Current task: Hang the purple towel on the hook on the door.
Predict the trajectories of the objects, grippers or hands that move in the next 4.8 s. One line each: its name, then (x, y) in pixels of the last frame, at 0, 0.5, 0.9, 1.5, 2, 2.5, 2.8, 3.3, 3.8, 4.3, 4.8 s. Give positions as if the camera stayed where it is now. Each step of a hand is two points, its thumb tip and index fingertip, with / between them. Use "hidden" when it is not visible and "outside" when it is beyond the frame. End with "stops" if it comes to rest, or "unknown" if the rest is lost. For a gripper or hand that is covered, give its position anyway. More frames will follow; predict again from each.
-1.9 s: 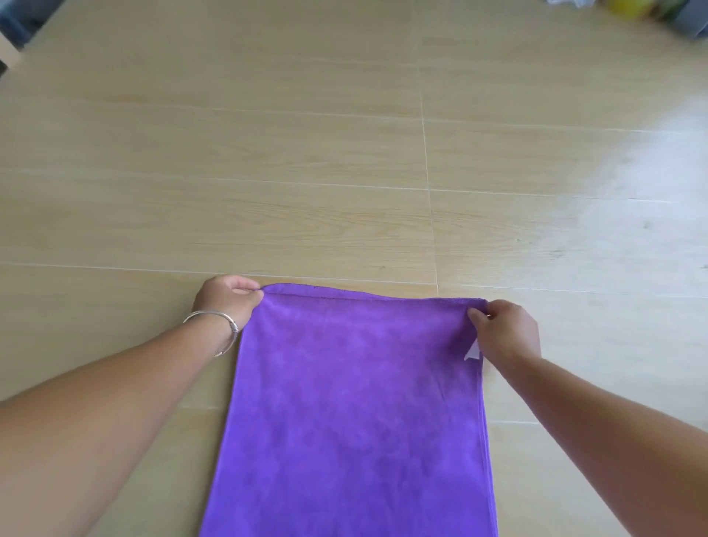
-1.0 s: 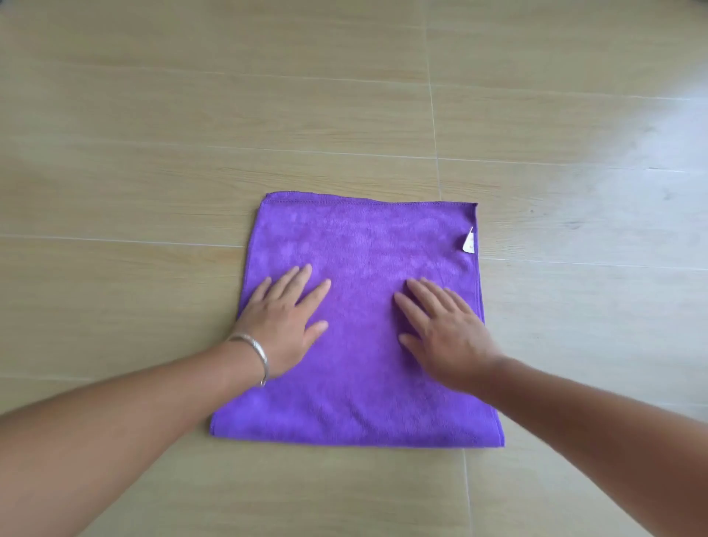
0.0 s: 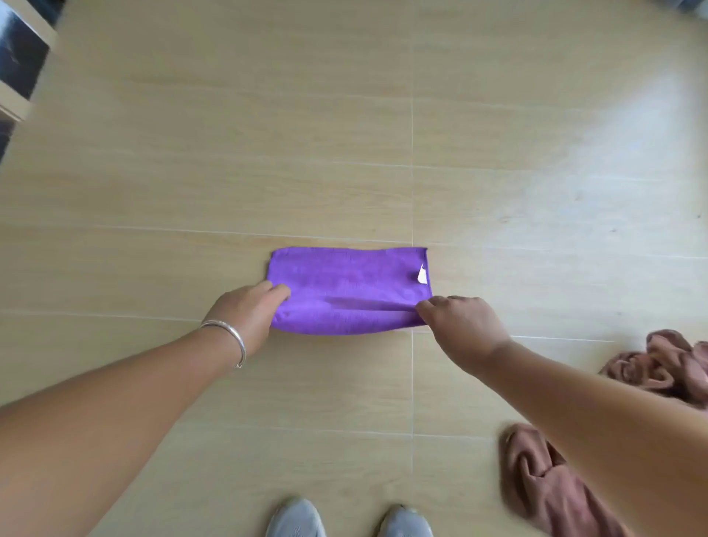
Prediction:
purple towel: (350, 290) outside hidden hidden hidden hidden hidden hidden hidden hidden hidden
left hand: (258, 315)/(282, 298) outside unknown

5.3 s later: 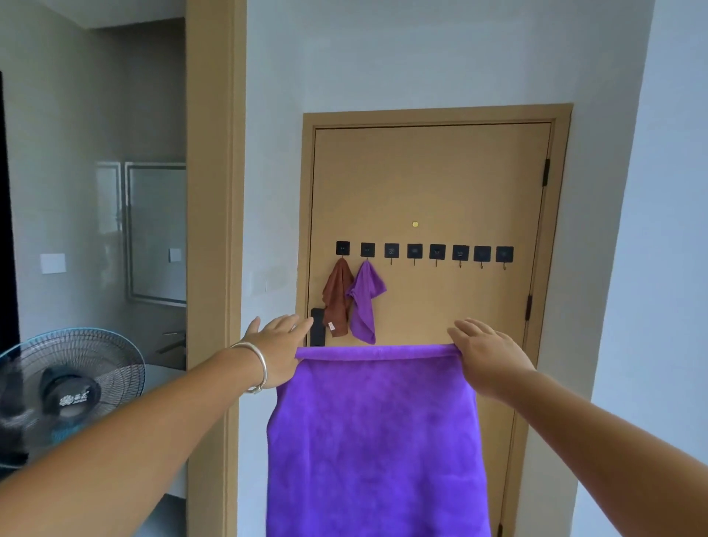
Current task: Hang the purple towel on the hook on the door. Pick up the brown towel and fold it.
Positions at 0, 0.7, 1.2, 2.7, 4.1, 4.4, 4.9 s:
purple towel: (376, 443) (396, 347) (383, 321) (388, 286) (399, 274) hidden hidden
left hand: (292, 353)/(309, 314) (345, 305)/(355, 285) (348, 288)/(357, 273) (375, 277)/(381, 265) (495, 277)/(500, 256) (526, 288)/(534, 265) (572, 334)/(595, 309)
right hand: (466, 347)/(447, 328) (452, 301)/(439, 290) (427, 286)/(420, 278) (402, 279)/(400, 272) (529, 278)/(535, 269) (562, 298)/(574, 289) (578, 351)/(605, 344)

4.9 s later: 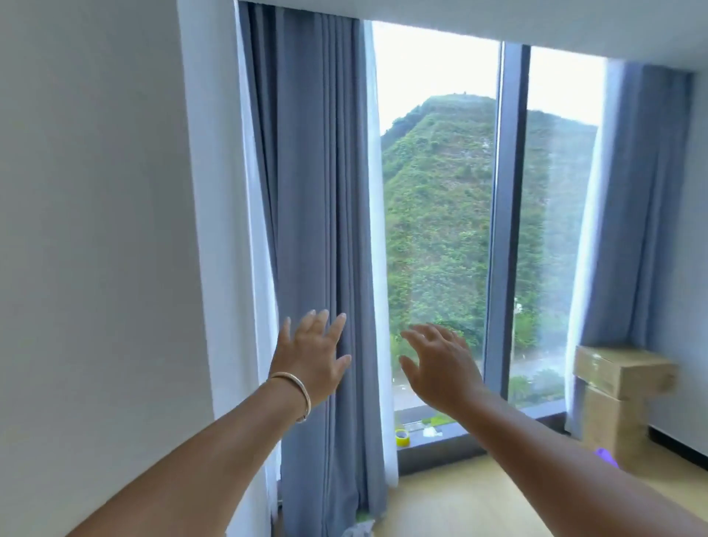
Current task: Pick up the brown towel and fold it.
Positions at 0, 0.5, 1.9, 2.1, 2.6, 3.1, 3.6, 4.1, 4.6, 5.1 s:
left hand: (348, 350)/(341, 307) outside/(694, 426) outside outside outside outside outside outside outside outside
right hand: (401, 356)/(400, 332) outside outside outside outside outside outside outside outside outside

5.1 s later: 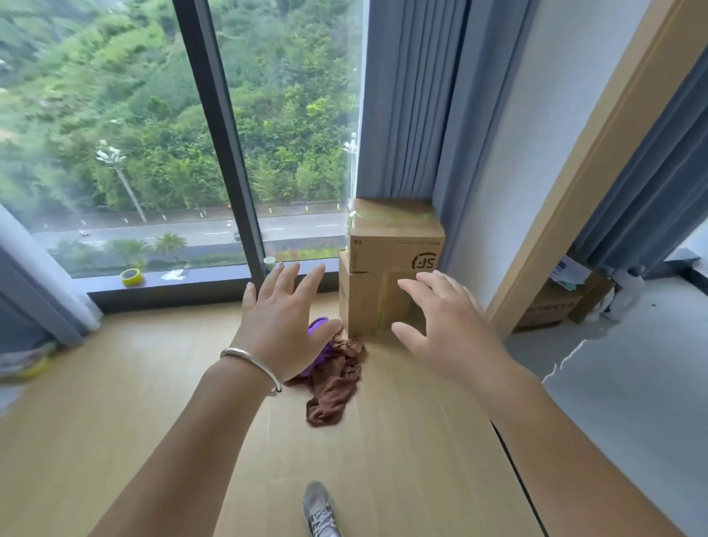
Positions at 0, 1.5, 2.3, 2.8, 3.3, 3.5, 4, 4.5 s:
brown towel: (332, 390) (332, 390) (310, 391) (243, 377) (137, 460) (170, 503) (184, 528) (184, 528)
left hand: (340, 315)/(320, 259) (321, 413)/(312, 401) (294, 407)/(297, 404) (194, 393)/(201, 396) (102, 476)/(99, 496) (94, 529)/(82, 526) outside outside
right hand: (394, 318)/(399, 274) (330, 390)/(319, 382) (319, 370)/(317, 372) (230, 348)/(232, 351) (151, 418)/(153, 405) (141, 433)/(125, 441) (210, 474)/(194, 482) (257, 498)/(230, 502)

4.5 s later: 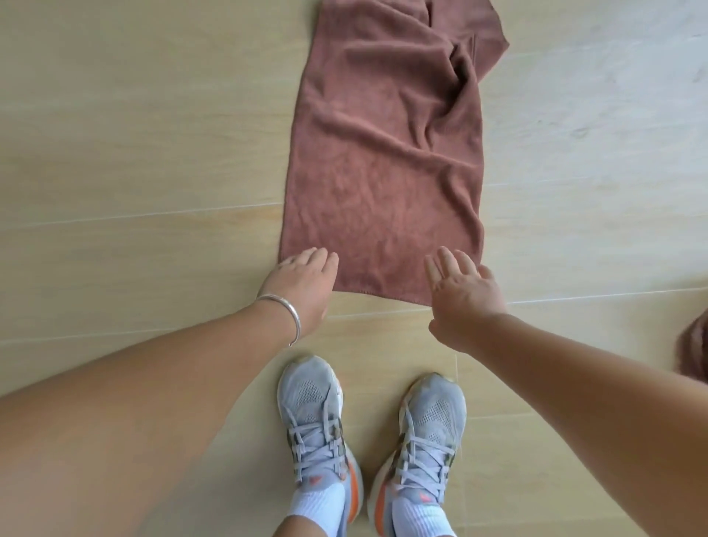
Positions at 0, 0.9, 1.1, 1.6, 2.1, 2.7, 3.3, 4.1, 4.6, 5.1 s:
brown towel: (387, 150) (394, 176) (405, 94) hidden hidden (430, 317) (402, 247) (402, 225) (402, 216) (404, 166)
left hand: (323, 293)/(334, 246) (314, 353)/(316, 320) (250, 235)/(232, 208) unknown
right hand: (430, 312)/(427, 247) (547, 331)/(511, 324) outside/(634, 164) unknown

